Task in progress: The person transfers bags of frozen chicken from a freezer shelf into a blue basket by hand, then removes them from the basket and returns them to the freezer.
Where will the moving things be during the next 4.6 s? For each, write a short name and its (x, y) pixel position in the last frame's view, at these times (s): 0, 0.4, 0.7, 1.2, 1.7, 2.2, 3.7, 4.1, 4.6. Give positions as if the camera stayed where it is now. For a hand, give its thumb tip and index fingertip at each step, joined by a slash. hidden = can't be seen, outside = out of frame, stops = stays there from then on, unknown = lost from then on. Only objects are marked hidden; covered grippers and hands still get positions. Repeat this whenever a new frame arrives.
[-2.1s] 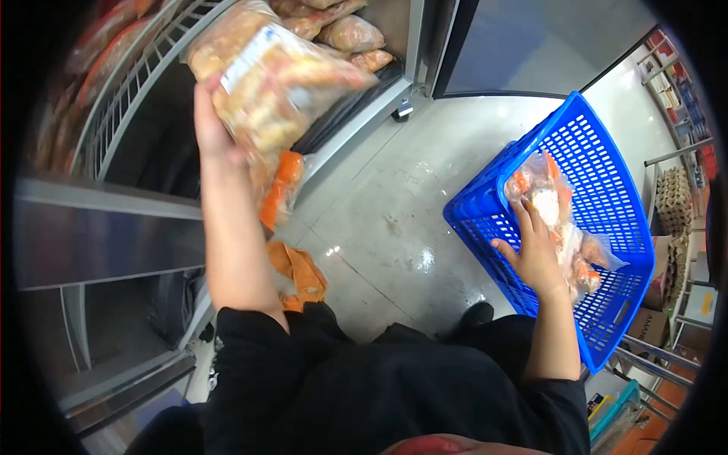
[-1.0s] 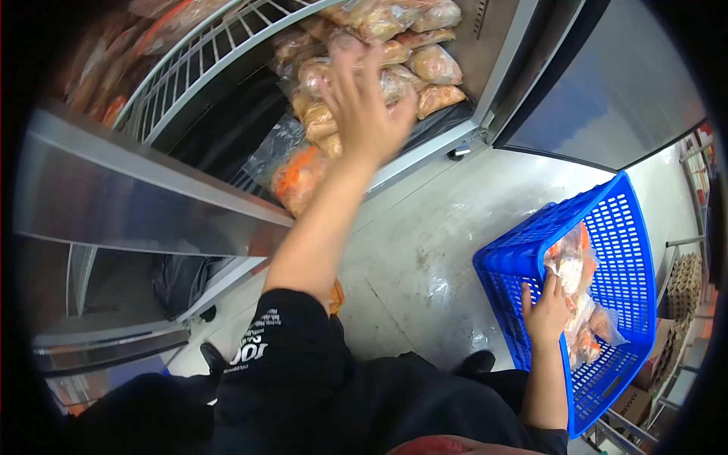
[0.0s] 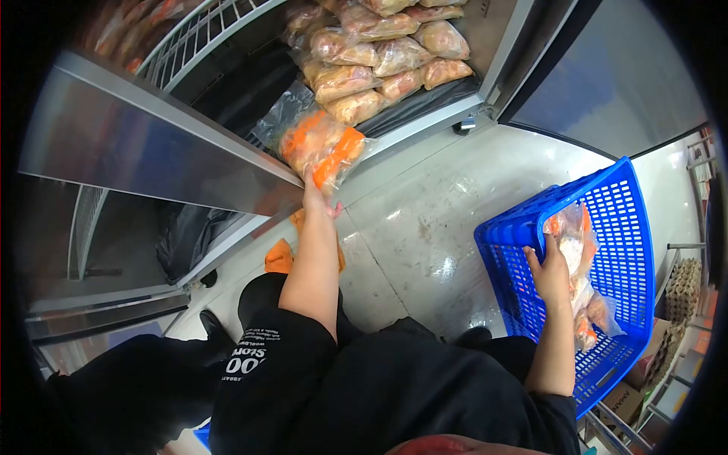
orange-printed bag of pale chicken pieces: (320, 146) (306, 146) (299, 146) (328, 143) (353, 167) (371, 177) (509, 190) (494, 200) (449, 174)
small orange-printed chicken bag: (601, 313) (601, 313) (601, 313) (601, 313) (601, 313) (601, 313) (640, 325) (575, 261) (567, 259)
left hand: (309, 162)/(319, 175) (314, 158)/(321, 177) (316, 161)/(320, 177) (315, 158)/(323, 167) (314, 171)/(328, 176) (333, 186)/(344, 182) (461, 235)/(465, 191) (431, 254)/(443, 213) (395, 239)/(397, 193)
right hand: (530, 249)/(543, 234) (530, 247)/(545, 230) (527, 245)/(544, 229) (531, 251)/(546, 238) (533, 256)/(544, 245) (533, 260)/(540, 247) (662, 318)/(660, 321) (618, 272)/(617, 271) (614, 271)/(607, 262)

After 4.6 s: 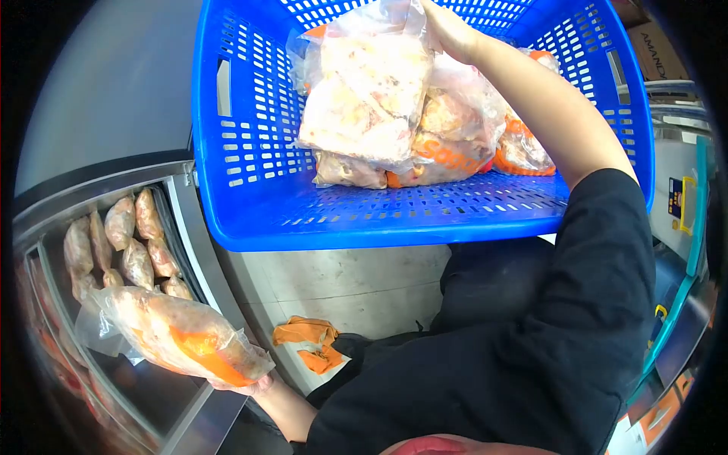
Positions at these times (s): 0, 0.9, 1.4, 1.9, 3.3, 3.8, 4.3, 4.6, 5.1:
orange-printed bag of pale chicken pieces: (182, 336) (204, 394) (209, 384) (200, 365) hidden hidden hidden (210, 350) (189, 394)
small orange-printed chicken bag: (366, 91) (306, 147) (338, 125) (347, 125) hidden hidden hidden (333, 102) (339, 88)
left hand: (237, 375)/(209, 354) (234, 438)/(232, 408) (233, 413)/(229, 392) (219, 397)/(220, 370) unknown
right hand: (407, 3)/(392, 11) (242, 88)/(246, 76) (344, 80)/(349, 50) (333, 107)/(349, 66) unknown

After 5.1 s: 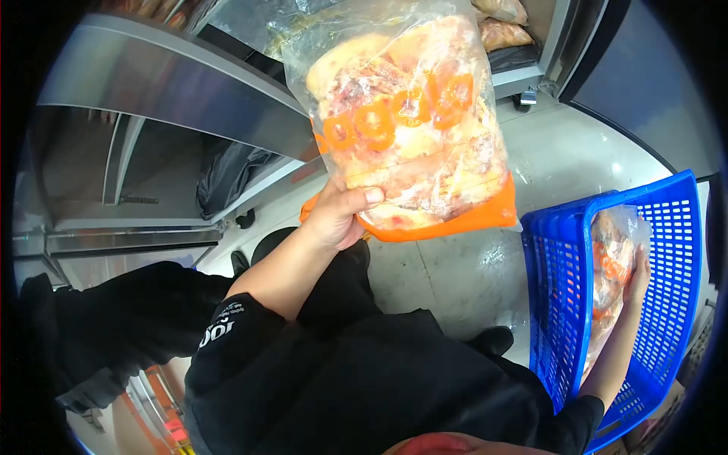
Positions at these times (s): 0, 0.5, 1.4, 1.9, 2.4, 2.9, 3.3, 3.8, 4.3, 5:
orange-printed bag of pale chicken pieces: (404, 125) (400, 129) (428, 22) hidden hidden hidden hidden hidden hidden hidden
left hand: (381, 195)/(391, 138) (366, 196)/(387, 145) (297, 41)/(383, 36) unknown

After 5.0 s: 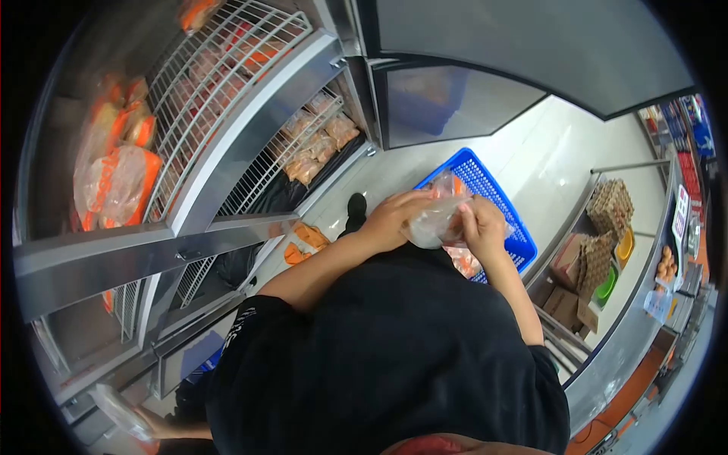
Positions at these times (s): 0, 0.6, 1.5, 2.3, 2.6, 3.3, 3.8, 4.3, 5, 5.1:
small orange-printed chicken bag: (438, 222) (347, 222) (405, 232) (420, 209) stops
orange-striped chicken bag with blue dot: hidden (460, 196) (460, 196) (460, 196) (458, 193) (454, 196) (449, 198) (445, 199) (520, 253) (520, 258)
left hand: (422, 226)/(433, 201) (329, 227)/(332, 219) (391, 231)/(401, 230) (405, 214)/(409, 209) (407, 205)/(414, 199) (408, 204)/(416, 199) (401, 207)/(409, 202) (393, 207)/(402, 203) (450, 228)/(448, 197) (469, 241)/(470, 205)
right hand: (457, 207)/(464, 216) (440, 295)/(445, 293) (448, 282)/(446, 283) (470, 236)/(467, 237) (466, 205)/(467, 205) (456, 209)/(454, 209) (482, 210)/(486, 214) (478, 214)/(478, 215) (522, 260)/(522, 252) (531, 267)/(530, 259)

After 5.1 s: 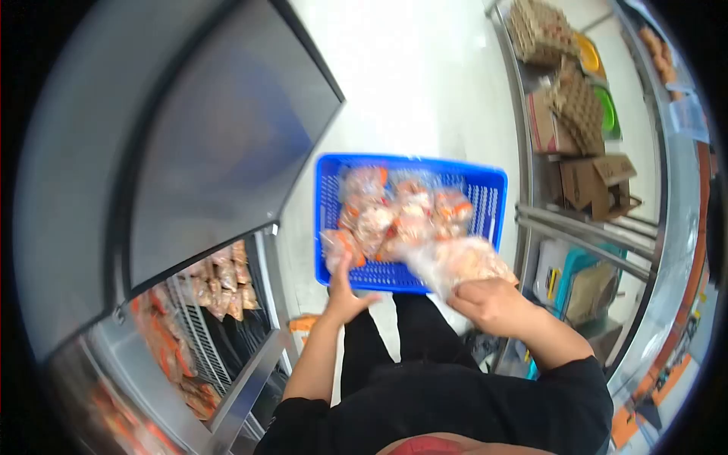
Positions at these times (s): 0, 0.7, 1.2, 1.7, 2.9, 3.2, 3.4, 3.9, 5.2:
orange-striped chicken bag with blue dot: (461, 265) (120, 439) (84, 359) (104, 321) (73, 339) hidden hidden hidden hidden
Sagala chicken bag with teal sticker: (453, 208) (453, 208) (453, 208) (453, 208) (453, 208) (453, 208) (453, 208) (453, 208) (442, 228)
left hand: (379, 300)/(347, 256) outside/(123, 442) (83, 406)/(82, 392) (84, 349)/(85, 345) (70, 359)/(72, 357) (131, 399)/(131, 382) (261, 364)/(259, 352) (325, 254)/(310, 244) (322, 248)/(312, 246)

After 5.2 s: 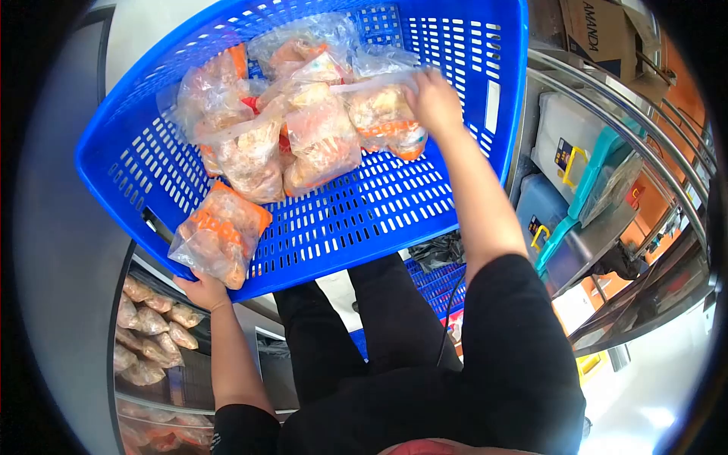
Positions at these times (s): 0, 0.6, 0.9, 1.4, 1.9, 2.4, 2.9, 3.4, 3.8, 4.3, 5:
left hand: (192, 263)/(180, 266) (194, 267)/(180, 267) (195, 268)/(181, 268) outside unknown
right hand: (401, 96)/(408, 79) (373, 87)/(384, 79) (421, 164)/(416, 159) unknown

